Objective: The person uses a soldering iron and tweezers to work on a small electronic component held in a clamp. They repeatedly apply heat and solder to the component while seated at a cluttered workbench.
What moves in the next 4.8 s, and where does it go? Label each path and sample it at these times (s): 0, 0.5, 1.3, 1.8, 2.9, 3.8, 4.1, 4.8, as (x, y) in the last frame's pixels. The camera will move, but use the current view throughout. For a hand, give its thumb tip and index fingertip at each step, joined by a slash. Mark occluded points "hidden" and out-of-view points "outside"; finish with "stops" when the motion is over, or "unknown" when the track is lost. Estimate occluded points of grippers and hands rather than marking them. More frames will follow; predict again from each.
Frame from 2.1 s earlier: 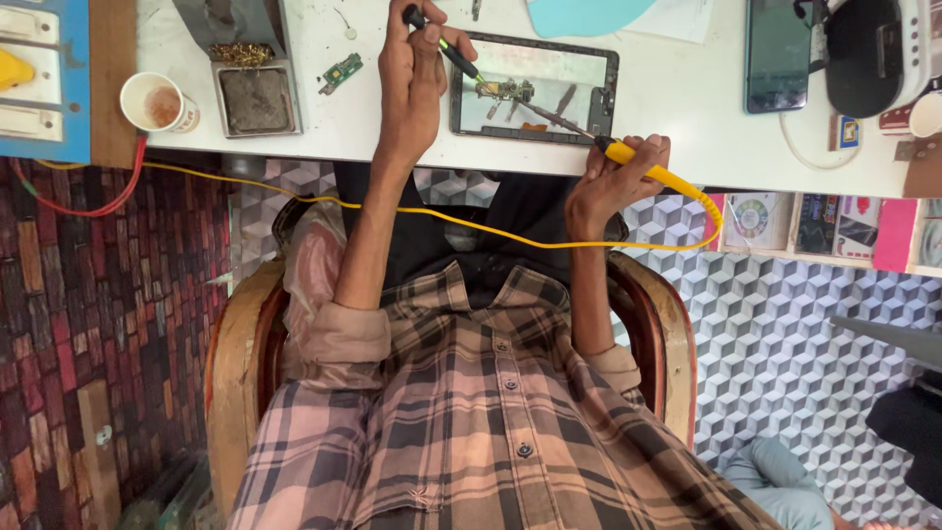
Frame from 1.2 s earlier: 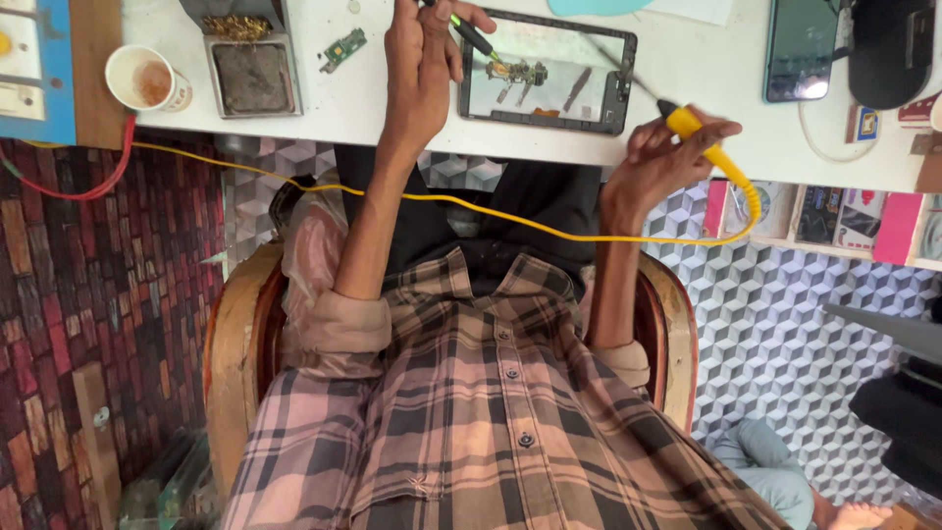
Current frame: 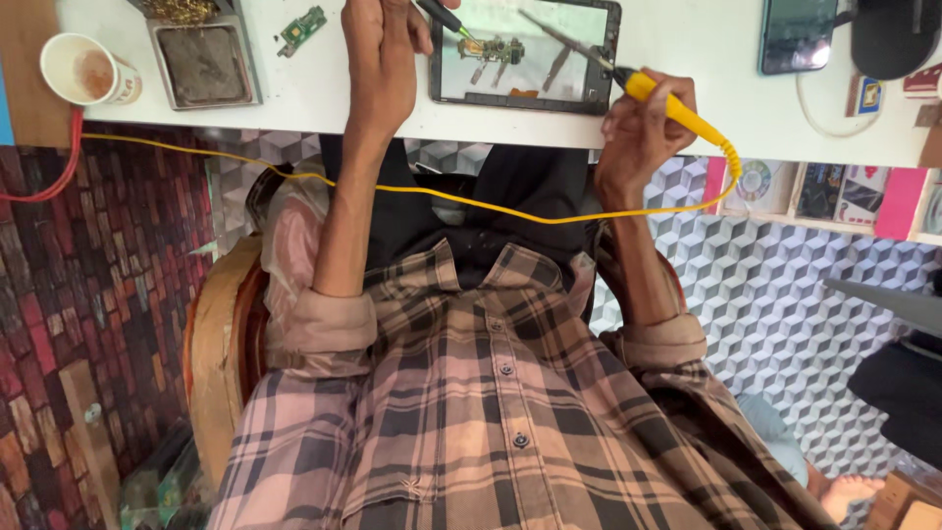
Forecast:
black and green screwdriver: (436, 9) (424, 5) (442, 29) (445, 26) (430, 8) outside stops
left hand: outside outside outside/(418, 35) (393, 1)/(401, 38) outside outside outside outside
right hand: (664, 88)/(646, 86) (663, 79)/(649, 99) (657, 79)/(644, 102) (658, 77)/(645, 100) (675, 78)/(651, 97) (681, 86)/(660, 108) stops

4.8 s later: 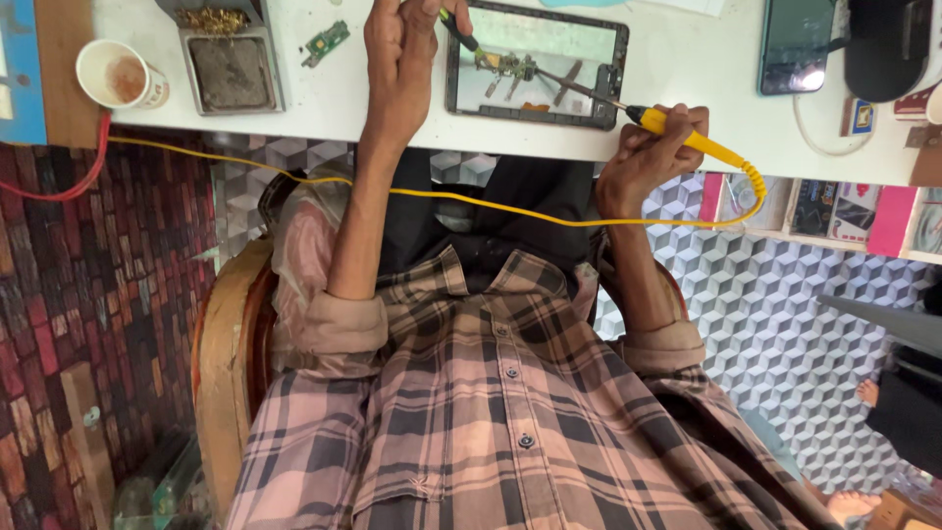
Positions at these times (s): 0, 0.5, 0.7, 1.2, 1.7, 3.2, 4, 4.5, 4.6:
yellow soldering iron: (653, 121) (645, 123) (642, 106) (640, 84) (638, 94) (638, 113) stops
left hand: (431, 6)/outside (432, 1)/(451, 5) outside/(451, 10) (439, 5)/outside (439, 5)/outside outside outside outside outside
right hand: (689, 108)/(665, 129) (679, 101)/(664, 130) (671, 88)/(666, 125) (656, 52)/(673, 101) (651, 63)/(655, 111) (665, 102)/(642, 107) stops

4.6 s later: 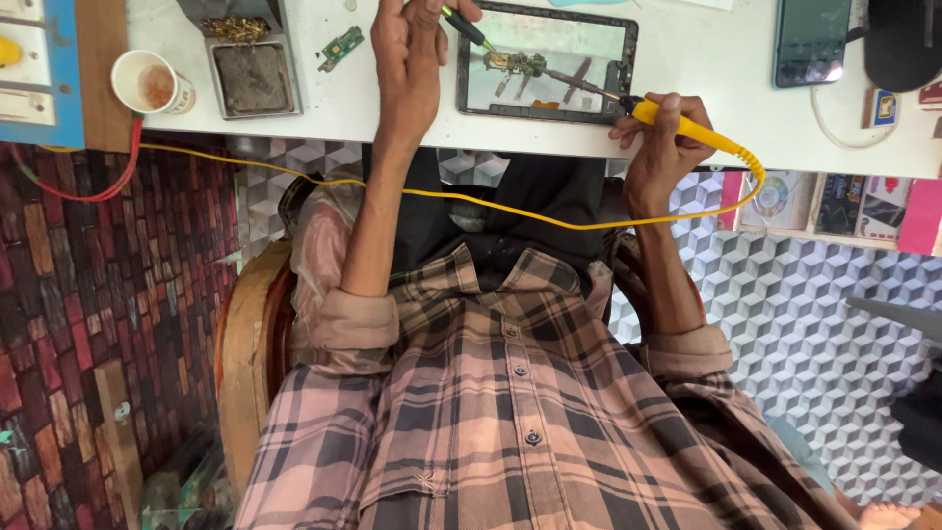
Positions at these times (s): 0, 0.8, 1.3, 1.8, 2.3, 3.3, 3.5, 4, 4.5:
yellow soldering iron: (646, 110) (645, 92) (586, 22) (587, 30) (692, 49) (666, 105) stops
black and green screwdriver: (455, 19) (473, 32) (469, 24) (464, 16) (459, 7) (460, 14) (461, 15) (467, 19) (467, 23)
left hand: outside (433, 13)/(439, 39) (437, 24)/(441, 37) (439, 20)/(438, 37) outside (434, 1)/outside outside/(453, 4) outside/(444, 18) (432, 7)/(433, 33)
right hand: (672, 95)/(651, 101) (668, 67)/(658, 92) outside (667, 10)/(689, 13) (719, 54)/(697, 38) (701, 92)/(675, 108) stops

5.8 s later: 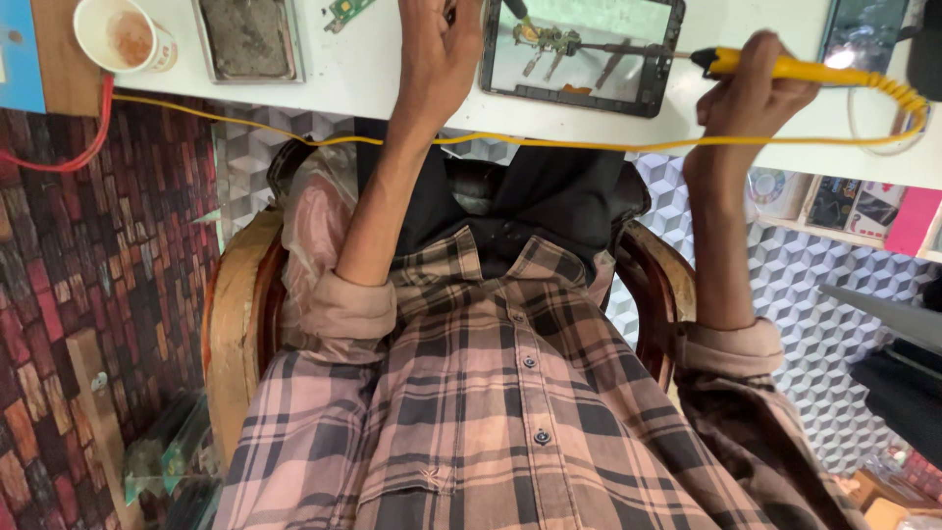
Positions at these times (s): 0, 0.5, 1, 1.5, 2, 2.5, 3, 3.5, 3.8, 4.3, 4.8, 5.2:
yellow soldering iron: (726, 62) (718, 75) (712, 75) (699, 75) (713, 82) (704, 94) (713, 81) (705, 83) (712, 89) (690, 96) (718, 67) (719, 61)
black and green screwdriver: (515, 7) (515, 5) outside outside outside outside outside outside outside (506, 4) hidden hidden
left hand: outside/(464, 10) outside/(475, 6) outside outside outside outside outside outside outside outside (613, 352)/(599, 331) (597, 395)/(586, 373)
right hand: (775, 30)/(773, 50) (761, 49)/(730, 99) (751, 48)/(726, 96) (738, 43)/(721, 92) (762, 67)/(718, 116) (757, 69)/(718, 124) (757, 58)/(726, 101) (754, 60)/(720, 98) (760, 70)/(725, 107) (730, 78)/(695, 110) (764, 51)/(723, 88) (770, 37)/(720, 79)

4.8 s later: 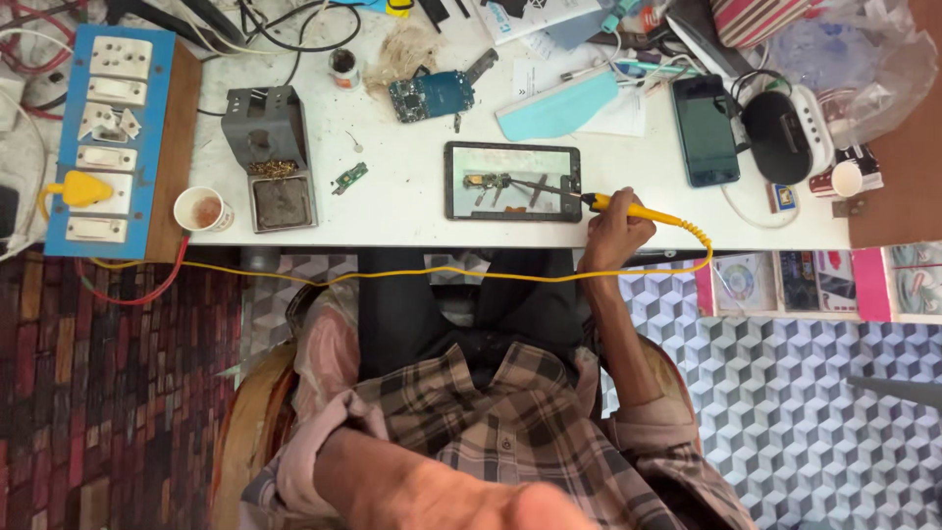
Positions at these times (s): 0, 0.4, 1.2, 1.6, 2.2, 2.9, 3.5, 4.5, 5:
yellow soldering iron: (602, 202) (599, 198) (602, 200) (616, 188) (621, 185) (590, 199) (588, 203) (599, 201) (587, 211)
black and green screwdriver: hidden hidden (433, 201) (418, 155) (424, 159) (427, 157) (426, 153) (421, 167) (417, 173)
left hand: (472, 380)/(471, 373) (460, 407)/(462, 400) (436, 189)/(450, 189) (414, 147)/(422, 150) (405, 139)/(425, 131) (412, 140)/(429, 140) (413, 143)/(426, 140) (410, 160)/(422, 163) (405, 161)/(420, 164)
right hand: (628, 188)/(611, 215) (626, 179)/(604, 209) (627, 187)/(606, 201) (610, 194)/(620, 176) (642, 187)/(620, 178) (602, 186)/(589, 199) (600, 189)/(592, 207) (620, 195)/(600, 197) (606, 197)/(593, 199)

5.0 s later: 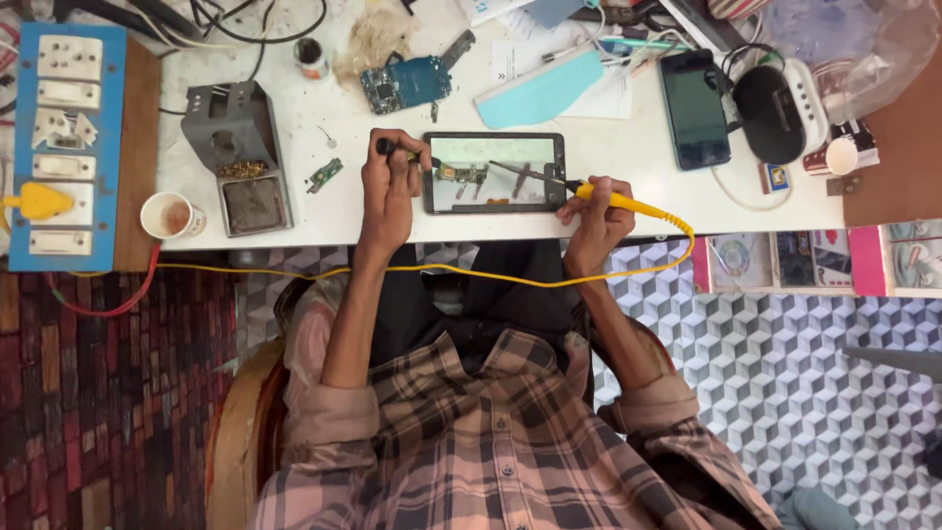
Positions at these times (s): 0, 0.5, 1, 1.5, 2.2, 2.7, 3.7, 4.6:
yellow soldering iron: (589, 191) (582, 189) (582, 190) (578, 183) (569, 183) (546, 169) (575, 201) (576, 206)
right hand: (609, 177)/(595, 178) (605, 179)/(592, 183) (599, 181)/(590, 183) (599, 173)/(585, 179) (578, 160)/(578, 180) (527, 145)/(542, 175) (594, 196)/(579, 197) (596, 198)/(580, 201)

